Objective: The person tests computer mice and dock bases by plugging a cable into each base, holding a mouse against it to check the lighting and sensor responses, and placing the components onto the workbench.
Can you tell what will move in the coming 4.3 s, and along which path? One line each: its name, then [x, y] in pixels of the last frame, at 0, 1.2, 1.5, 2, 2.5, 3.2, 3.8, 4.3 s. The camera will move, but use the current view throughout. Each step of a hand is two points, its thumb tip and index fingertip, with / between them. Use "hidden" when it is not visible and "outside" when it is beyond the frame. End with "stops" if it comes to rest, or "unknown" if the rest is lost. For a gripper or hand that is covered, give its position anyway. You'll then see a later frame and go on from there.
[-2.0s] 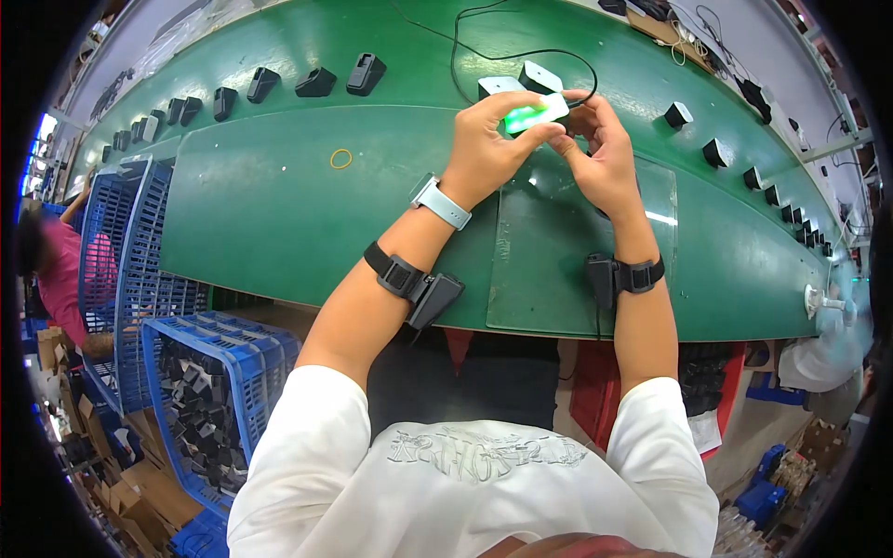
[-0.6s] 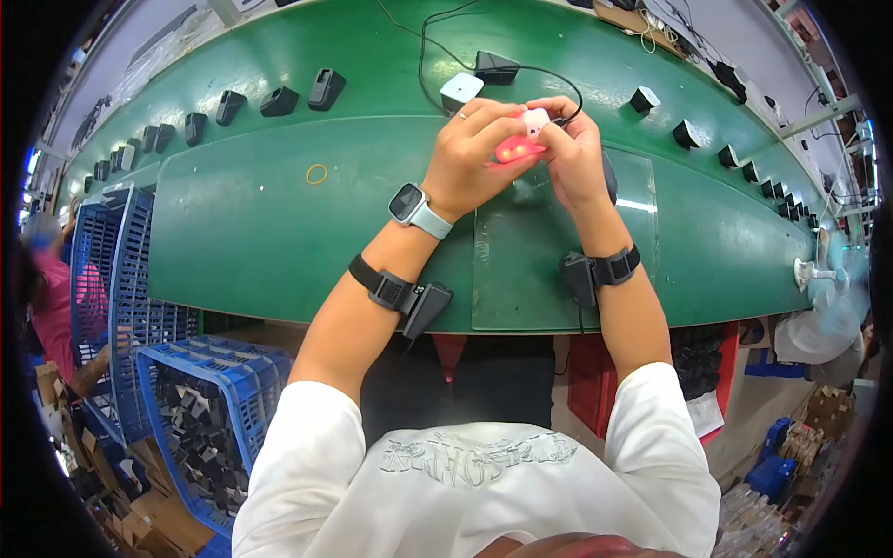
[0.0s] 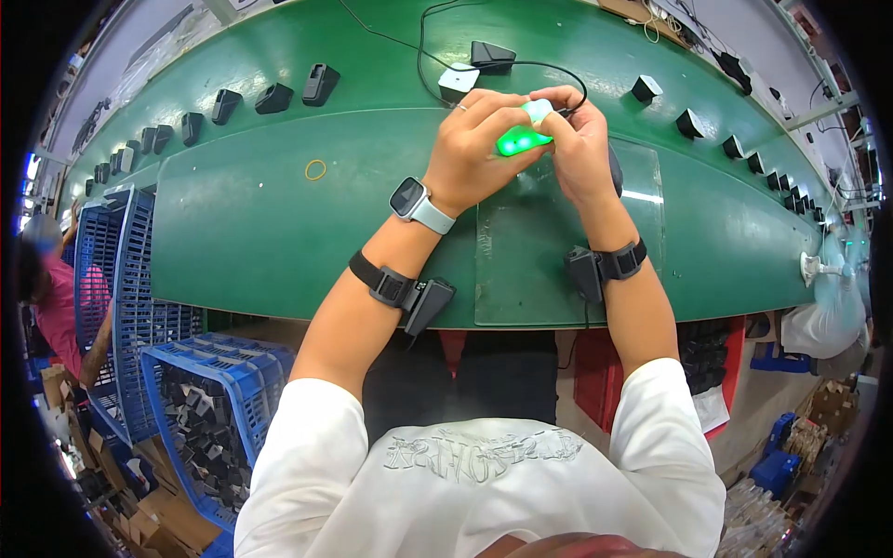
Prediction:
black dock base with white underside: [525, 131] [503, 107] [503, 111] [521, 128] [517, 117] [492, 96] [667, 225] [681, 429]
thin black cable: [573, 75] [544, 53] [543, 55] [556, 70] [527, 57] [506, 73] [478, 61] [455, 51]
left hand: [538, 144]/[529, 119] [523, 117]/[508, 92] [521, 120]/[509, 94] [539, 140]/[531, 107] [539, 130]/[522, 98] [472, 74]/[496, 63] [446, 74]/[449, 70] [450, 75]/[455, 78]
right hand: [538, 117]/[532, 96] [531, 107]/[516, 80] [531, 105]/[517, 83] [531, 117]/[527, 96] [540, 103]/[532, 87] [559, 92]/[568, 116] [653, 275]/[657, 196] [673, 433]/[690, 425]

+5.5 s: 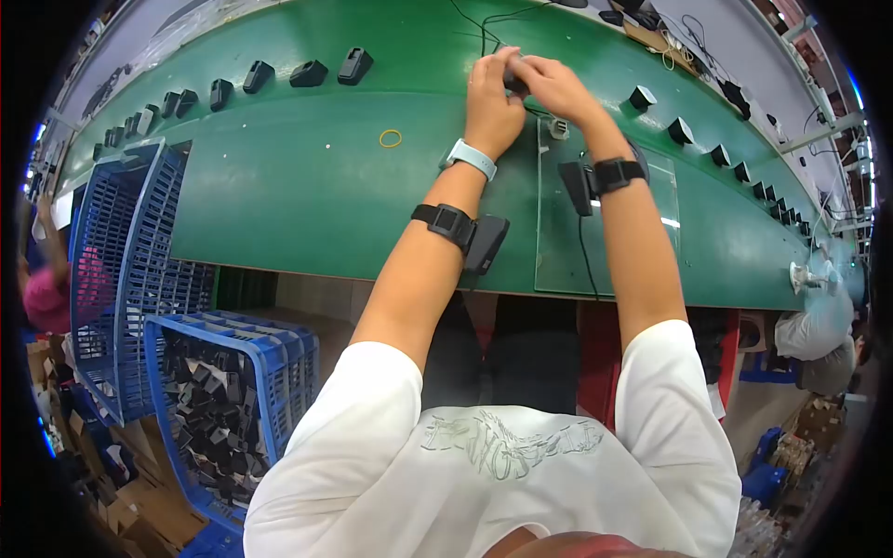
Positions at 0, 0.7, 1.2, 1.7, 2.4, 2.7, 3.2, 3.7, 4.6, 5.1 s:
black dock base with white underside: [513, 80] [543, 102] [553, 116] [554, 110] [573, 100] [576, 106] [589, 125] [576, 120] [539, 81] [567, 99]
black computer mouse: [640, 162] [640, 162] [640, 162] [640, 162] [609, 113] [612, 116] [623, 117] [632, 112] [613, 159] [638, 171]
thin black cable: [494, 40] [584, 46] [525, 89] [521, 95] [520, 40] [529, 44] [531, 42] [493, 71] [534, 38] [577, 57]
left hand: [519, 89]/[512, 55] [548, 122]/[545, 91] [555, 134]/[558, 107] [563, 126]/[555, 107] [557, 81]/[579, 93] [563, 87]/[581, 98] [592, 127]/[578, 96] [591, 138]/[591, 114] [522, 66]/[530, 73] [557, 86]/[557, 89]
right hand: [510, 65]/[512, 72] [588, 79]/[589, 67] [573, 101]/[581, 88] [584, 105]/[599, 77] [630, 97]/[621, 77] [636, 103]/[626, 80] [623, 110]/[645, 84] [592, 120]/[644, 84] [602, 136]/[604, 119] [566, 102]/[572, 87]

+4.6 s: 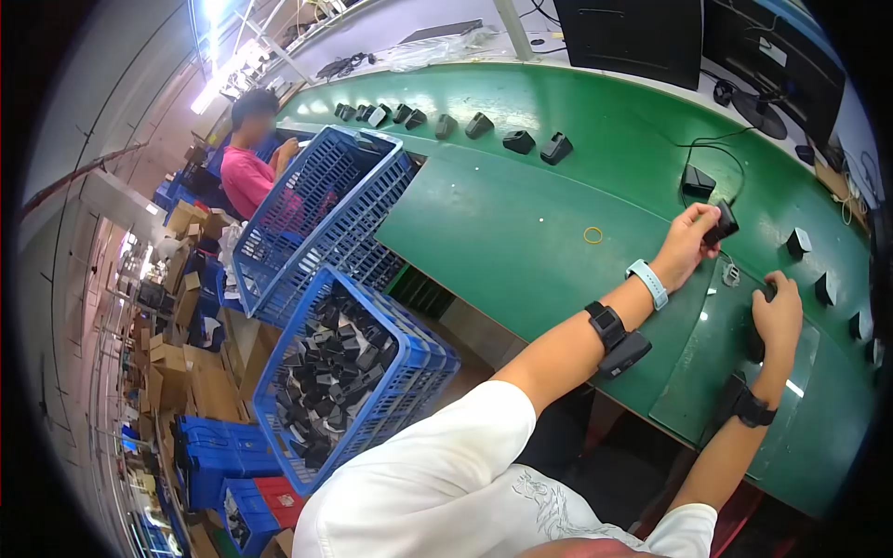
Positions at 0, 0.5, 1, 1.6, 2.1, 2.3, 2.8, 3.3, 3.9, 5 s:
black dock base with white underside: [720, 223] [740, 247] [743, 249] [744, 251] [733, 257] [736, 264] [736, 263] [728, 243] [730, 243] [726, 251]
black computer mouse: [762, 318] [776, 336] stops
thin black cable: [738, 166] [770, 197] [771, 209] [771, 213] [782, 258] [783, 262] [783, 262] [777, 243] [751, 235] [763, 246]
left hand: [711, 204]/[717, 213] [734, 233]/[734, 235] [737, 237]/[736, 241] [736, 238]/[735, 237] [746, 277]/[748, 243] [747, 280]/[749, 249] [746, 277]/[750, 248] [744, 258]/[740, 237] [742, 260]/[738, 238] [736, 241]/[734, 244]
right hand: [763, 291]/[770, 274] [739, 249]/[749, 234] [740, 251]/[747, 235] [737, 251]/[744, 231] [747, 253]/[743, 238] [752, 254]/[749, 240] [751, 254]/[750, 238] [752, 249]/[743, 231] [750, 249]/[741, 238] [751, 245]/[743, 241]

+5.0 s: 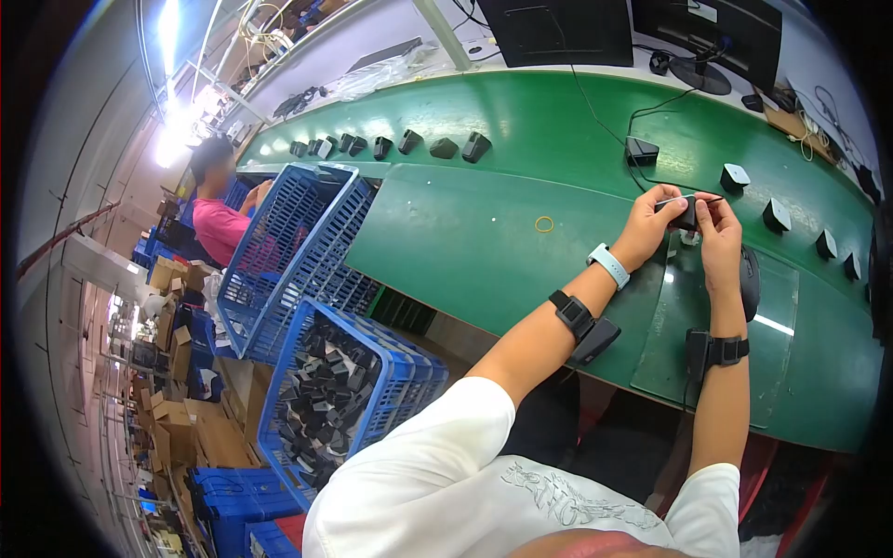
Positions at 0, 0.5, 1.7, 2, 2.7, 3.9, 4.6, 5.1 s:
black dock base with white underside: [682, 212] [680, 215] [552, 141] stops
black dock base with white underside: [640, 152] [640, 152] [654, 160] [657, 162] [676, 194] [670, 190] [698, 220] [696, 215]
black computer mouse: [749, 282] [749, 282] [749, 282] [749, 282] [749, 282] [740, 275] [723, 217] [725, 215]
thin black cable: [713, 197] hidden [703, 168] [699, 166] [705, 164] [656, 135] [684, 148] [681, 149]
left hand: [682, 198]/[682, 201] [699, 234]/[691, 188] [647, 167]/[639, 144] [653, 154]/[640, 140] [669, 183]/[680, 177] [666, 179]/[668, 178] [698, 220]/[693, 197] [693, 207]/[690, 193]
right hand: [700, 199]/[692, 197] [702, 199]/[699, 202] [701, 198]/[698, 192] [699, 198]/[697, 192] [699, 201]/[700, 195] [734, 290]/[735, 243] [738, 203]/[747, 183] [747, 203]/[741, 181]

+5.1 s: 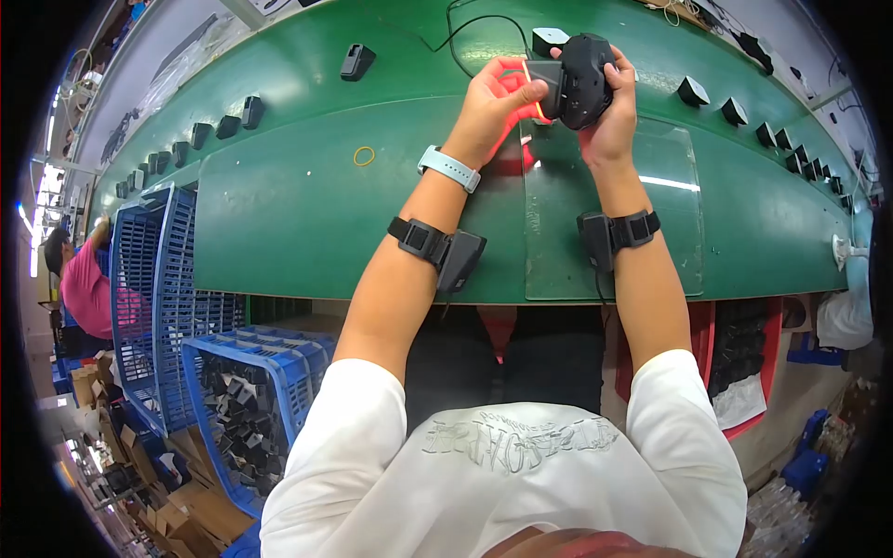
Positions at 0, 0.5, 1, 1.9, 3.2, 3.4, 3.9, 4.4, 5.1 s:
black dock base with white underside: [546, 88] [557, 95] [561, 95] [522, 70] [538, 71] [537, 70] [535, 72] stops
black computer mouse: [585, 81] [591, 80] [592, 80] [578, 90] [630, 153] stops
thin black cable: [508, 18] [508, 20] [513, 20] [512, 4] [559, 24] [559, 25] [560, 29] stops
left hand: [539, 80]/[531, 66] [564, 103]/[543, 70] [577, 111]/[547, 70] [511, 59]/[526, 75] [525, 62]/[529, 68] [525, 64]/[528, 68] [526, 65]/[529, 69] [523, 62]/[527, 69] [514, 58]/[523, 70]
right hand: [612, 63]/[598, 42] [612, 66]/[614, 47] [608, 67]/[613, 48] [579, 95]/[575, 60] [539, 79]/[543, 63] [540, 78]/[544, 62] [541, 80]/[544, 66] stops

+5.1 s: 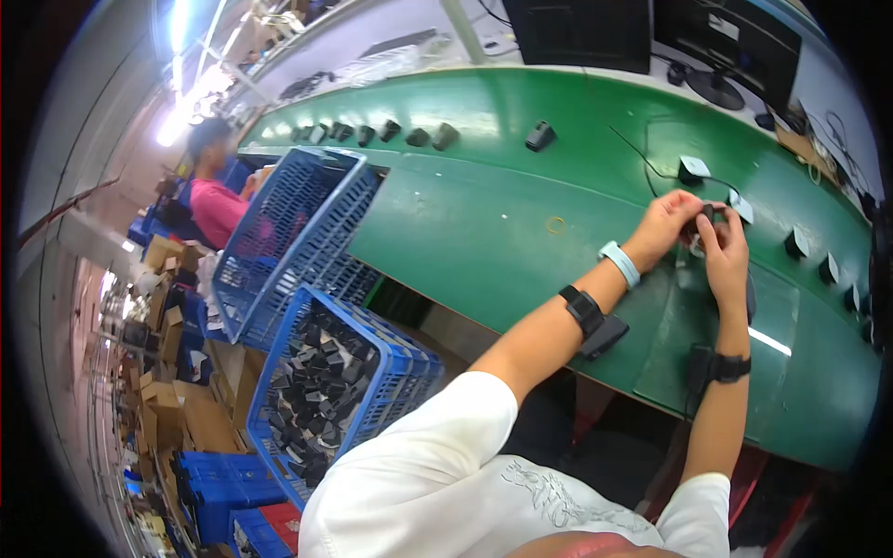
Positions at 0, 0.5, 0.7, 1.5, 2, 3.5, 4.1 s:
black dock base with white underside: [705, 219] [703, 229] [702, 223] [588, 148] stops
black dock base with white underside: [692, 170] [692, 170] [692, 170] [692, 170] [692, 170] [681, 207] [682, 224]
thin black cable: [727, 184] [731, 188] [735, 188] [753, 191] [741, 195] [715, 185] [723, 192]
left hand: [694, 195]/[697, 207] [706, 251]/[708, 206] [701, 241]/[705, 204] [774, 378]/[820, 294] [755, 105]/[749, 45] [690, 216]/[690, 206] [690, 239]/[688, 206]
right hand: [703, 217]/[707, 209] [720, 212]/[718, 219] [727, 210]/[721, 218] [741, 209]/[738, 214] [741, 212]/[739, 217] [714, 215]/[698, 217] [709, 220]/[705, 215]

